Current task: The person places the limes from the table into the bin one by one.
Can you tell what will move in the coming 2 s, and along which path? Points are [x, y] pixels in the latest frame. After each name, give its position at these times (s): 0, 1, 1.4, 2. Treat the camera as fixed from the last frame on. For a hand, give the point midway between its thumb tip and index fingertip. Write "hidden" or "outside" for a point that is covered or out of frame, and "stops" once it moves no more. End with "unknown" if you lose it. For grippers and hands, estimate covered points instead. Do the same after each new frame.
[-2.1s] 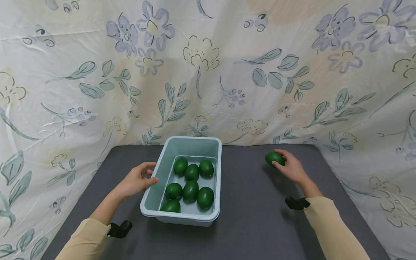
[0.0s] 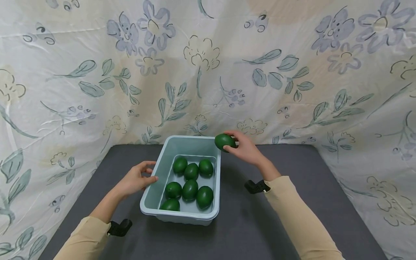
green lime: [225, 142] [204, 147] [200, 152] [203, 181]
right hand: [225, 141] [203, 146] [198, 151] [200, 151]

